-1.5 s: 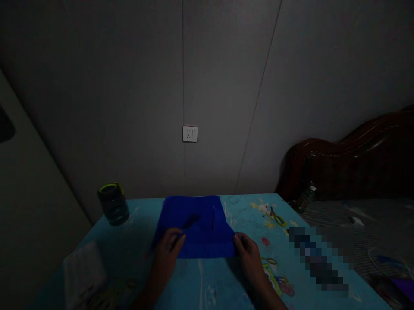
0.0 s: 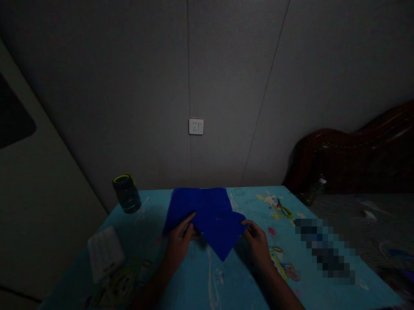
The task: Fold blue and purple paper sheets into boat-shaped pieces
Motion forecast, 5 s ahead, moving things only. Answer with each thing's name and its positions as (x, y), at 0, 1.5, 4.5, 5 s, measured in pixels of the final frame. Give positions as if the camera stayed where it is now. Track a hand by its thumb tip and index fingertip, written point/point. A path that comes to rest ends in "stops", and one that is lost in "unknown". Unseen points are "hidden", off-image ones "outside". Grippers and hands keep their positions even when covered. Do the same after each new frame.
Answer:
blue paper folded into a boat: (219, 231) (216, 241) (213, 219) (216, 222)
left hand: (192, 224)/(195, 214) (192, 229)/(192, 225) unknown
right hand: (241, 226)/(241, 224) (249, 231)/(238, 227) (236, 235)/(231, 223) (223, 245)/(223, 227)

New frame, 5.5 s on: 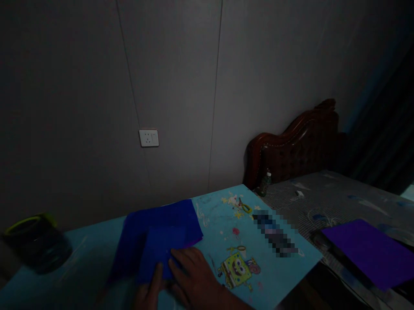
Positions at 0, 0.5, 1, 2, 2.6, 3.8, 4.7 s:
blue paper folded into a boat: (160, 251) (172, 255) (177, 253) (181, 262) (183, 269) (179, 267) (184, 260)
left hand: (161, 267)/(168, 271) (170, 262)/(173, 268) (160, 255)/(166, 256) (163, 262)/(172, 258) (170, 266)/(176, 265) (168, 262)/(171, 261) (173, 275)/(177, 258)
right hand: (175, 289)/(168, 263) (191, 259)/(189, 251) (191, 255)/(190, 250) (198, 253)/(195, 259) (198, 250)/(198, 237) (192, 255)/(190, 257) (199, 254)/(198, 257)

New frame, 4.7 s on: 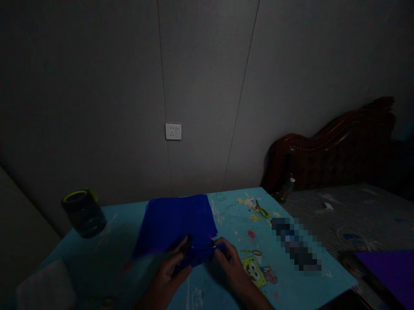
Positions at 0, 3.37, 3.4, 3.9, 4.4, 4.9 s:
blue paper folded into a boat: (200, 252) hidden hidden hidden (209, 270) (204, 275)

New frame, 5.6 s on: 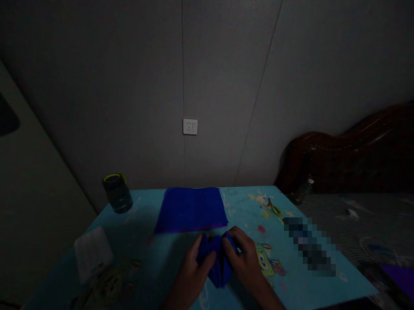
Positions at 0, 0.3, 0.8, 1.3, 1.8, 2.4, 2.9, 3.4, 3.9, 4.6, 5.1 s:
blue paper folded into a boat: (218, 258) (216, 254) (218, 246) (214, 245) (215, 243) (215, 236) (217, 243) (220, 245) (219, 247) (226, 266) (226, 265)
left hand: (214, 250)/(208, 233) (205, 245)/(204, 230) (204, 245)/(198, 232) (207, 242)/(198, 230) (209, 256)/(206, 242) (208, 245)/(208, 232) (219, 265)/(216, 239) (217, 245)/(209, 227) (222, 259)/(222, 274) (237, 267)/(228, 289) (233, 266)/(231, 282)
right hand: (224, 238)/(223, 245) (234, 230)/(229, 232) (245, 238)/(239, 232) (242, 247)/(236, 238) (248, 222)/(242, 224) (233, 226)/(228, 219) (227, 225)/(223, 222) (222, 230)/(220, 234) (225, 233)/(219, 250) (237, 242)/(226, 258) (232, 233)/(220, 240)

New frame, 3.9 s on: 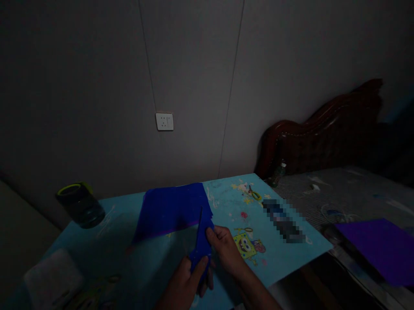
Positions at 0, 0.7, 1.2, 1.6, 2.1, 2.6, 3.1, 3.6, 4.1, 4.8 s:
blue paper folded into a boat: (202, 243) (220, 257) (215, 257) (198, 255) (202, 253) (197, 254) (190, 243) (211, 215) (238, 190) (234, 192)
left hand: (206, 254)/(208, 267) (220, 258)/(214, 281) (217, 258)/(217, 272) (209, 251)/(203, 230) (203, 248)/(200, 231) (199, 241)/(203, 236) (188, 238)/(187, 234) (193, 238)/(193, 233) (193, 242)/(196, 244) (195, 243)/(198, 246)
right hand: (206, 228)/(202, 245) (218, 235)/(210, 252) (214, 226)/(204, 235) (202, 239)/(199, 226) (206, 236)/(199, 233) (204, 240)/(198, 228) (199, 274)/(197, 247) (226, 239)/(221, 236) (241, 202)/(242, 201) (240, 207)/(240, 200)

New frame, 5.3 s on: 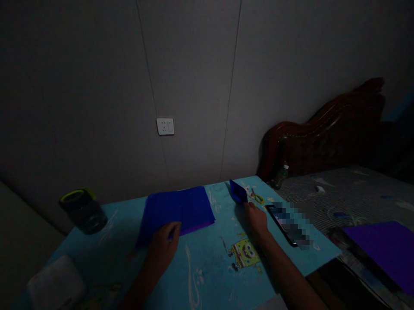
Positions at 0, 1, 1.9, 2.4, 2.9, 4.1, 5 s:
blue paper sheet: (178, 211) (176, 213) (185, 238) (194, 249) (191, 244) (181, 230) (181, 237)
left hand: (177, 226)/(181, 225) (151, 225)/(147, 218) (169, 225)/(162, 209) (167, 226)/(171, 224) (174, 236)/(177, 231) (168, 225)/(165, 214) (180, 249)/(188, 230)
right hand: (249, 212)/(245, 207) (208, 213)/(210, 207) (223, 201)/(221, 200) (218, 201)/(220, 196) (232, 195)/(226, 195) (205, 216)/(204, 209) (192, 248)/(186, 230)

